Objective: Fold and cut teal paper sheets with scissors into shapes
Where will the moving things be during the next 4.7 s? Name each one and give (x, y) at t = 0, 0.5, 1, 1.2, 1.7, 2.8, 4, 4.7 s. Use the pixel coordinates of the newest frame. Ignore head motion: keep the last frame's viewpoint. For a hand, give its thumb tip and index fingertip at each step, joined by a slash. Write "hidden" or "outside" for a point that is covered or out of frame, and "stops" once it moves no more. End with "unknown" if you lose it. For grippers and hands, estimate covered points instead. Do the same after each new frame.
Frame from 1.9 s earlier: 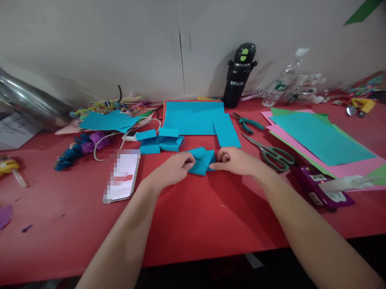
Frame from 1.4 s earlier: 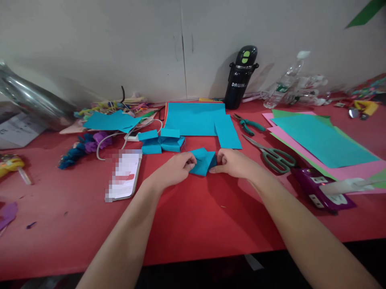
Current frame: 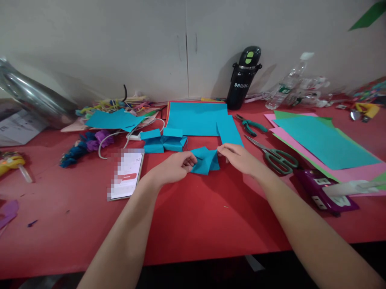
folded teal origami paper: (205, 161) (202, 161) (203, 164) (206, 167) (205, 159) (206, 155) (210, 144) (211, 143)
left hand: (192, 169)/(198, 165) (198, 157)/(193, 149) (205, 165)/(197, 148) (207, 166)/(204, 155) (205, 155)/(203, 150) (211, 158)/(205, 148) (204, 146)/(199, 147) (206, 148)/(202, 150)
right hand: (218, 149)/(218, 156) (208, 159)/(217, 153) (210, 158)/(215, 155) (210, 158)/(214, 153) (213, 151)/(214, 145) (221, 140)/(220, 149) (234, 132)/(231, 137) (234, 130)/(231, 137)

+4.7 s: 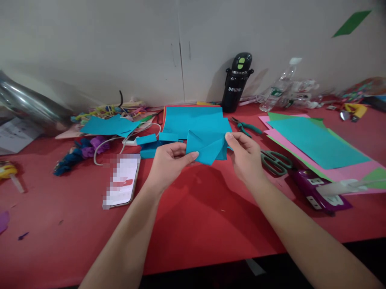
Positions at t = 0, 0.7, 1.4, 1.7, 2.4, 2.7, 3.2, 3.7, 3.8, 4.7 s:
folded teal origami paper: (206, 147) (212, 149) (208, 148) (209, 155) (204, 150) (209, 154) (211, 161) (210, 163) (210, 163) (212, 160)
left hand: (201, 152)/(197, 154) (206, 157)/(196, 163) (201, 156)/(203, 153) (188, 149)/(194, 146) (192, 146)/(188, 142) (201, 153)/(199, 149) (205, 156)/(206, 156) (202, 152)/(205, 154) (202, 152)/(205, 154) (206, 162)/(200, 166)
right hand: (228, 134)/(226, 140) (207, 152)/(212, 153) (211, 150)/(209, 147) (214, 162)/(212, 156) (208, 153)/(213, 134) (208, 158)/(211, 155) (209, 164)/(212, 162) (208, 166)/(208, 157) (208, 165)/(208, 158) (210, 160)/(214, 158)

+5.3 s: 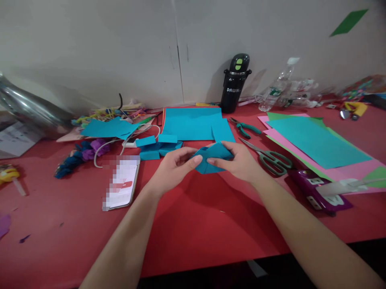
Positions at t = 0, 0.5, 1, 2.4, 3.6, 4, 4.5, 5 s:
folded teal origami paper: (212, 158) (210, 161) (202, 158) (201, 158) (204, 160) (208, 154) (208, 161) (206, 165)
left hand: (202, 157)/(203, 157) (201, 154)/(201, 160) (188, 144)/(180, 160) (187, 146)/(182, 161) (199, 156)/(199, 152) (184, 144)/(188, 152) (196, 156)/(193, 154) (202, 159)/(199, 158)
right hand: (208, 161)/(210, 156) (209, 162)/(205, 145) (208, 155)/(216, 147) (207, 154)/(208, 144) (208, 154)/(210, 158) (214, 149)/(215, 153) (210, 156)/(209, 150) (203, 163)/(204, 149)

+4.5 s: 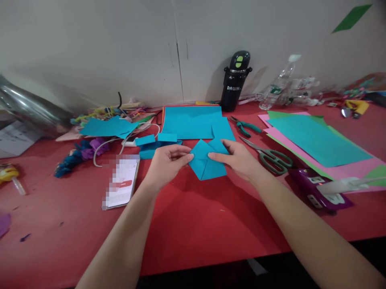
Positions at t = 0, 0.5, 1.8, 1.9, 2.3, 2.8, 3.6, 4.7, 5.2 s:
folded teal origami paper: (207, 160) (206, 164) (206, 147) (204, 145) (198, 139) (197, 146) (203, 150) (203, 146) (203, 144)
left hand: (195, 155)/(193, 153) (202, 158)/(199, 157) (191, 143)/(193, 141) (193, 148)/(190, 142) (192, 146)/(187, 143) (195, 147)/(193, 145) (201, 152)/(201, 149) (202, 152)/(201, 149) (208, 153)/(204, 150)
right hand: (210, 155)/(208, 148) (202, 162)/(204, 148) (222, 152)/(203, 152) (221, 150)/(207, 135) (213, 142)/(210, 139) (206, 155)/(204, 152) (207, 152)/(208, 152) (218, 138)/(227, 155) (217, 139)/(232, 157)

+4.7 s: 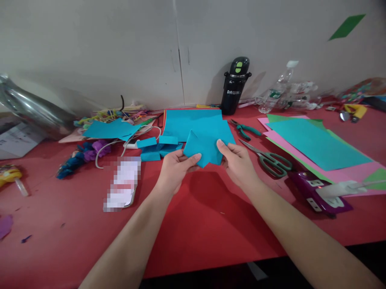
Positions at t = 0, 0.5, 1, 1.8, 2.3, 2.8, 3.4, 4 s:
folded teal origami paper: (204, 149) (204, 146) (205, 144) (206, 143) (205, 147) (204, 153) (199, 166) (200, 179)
left hand: (203, 154)/(201, 151) (208, 156)/(204, 153) (208, 156)/(200, 157) (210, 157)/(202, 160) (196, 149)/(194, 156) (199, 156)/(197, 159) (195, 154)/(193, 153) (200, 158)/(198, 162)
right hand: (219, 141)/(227, 158) (217, 142)/(232, 160) (222, 140)/(234, 159) (223, 140)/(226, 157) (220, 141)/(226, 158) (215, 145)/(232, 159) (206, 156)/(219, 168) (203, 164)/(223, 173)

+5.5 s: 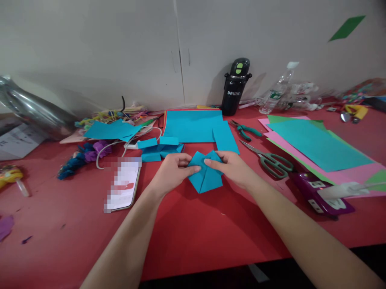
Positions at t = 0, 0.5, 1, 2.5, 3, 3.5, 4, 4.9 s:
folded teal origami paper: (205, 172) (207, 173) (207, 171) (205, 178) (205, 179) (208, 173) (211, 157) (207, 178)
left hand: (202, 169)/(201, 166) (203, 172)/(193, 176) (197, 171)/(196, 163) (201, 161)/(199, 166) (199, 156)/(196, 164) (205, 163)/(204, 161) (211, 168)/(207, 158) (199, 175)/(200, 161)
right hand: (205, 162)/(210, 167) (205, 162)/(213, 167) (206, 160)/(210, 165) (202, 165)/(212, 173) (203, 165)/(212, 172) (206, 159)/(211, 166) (218, 144)/(222, 156) (210, 172)/(209, 162)

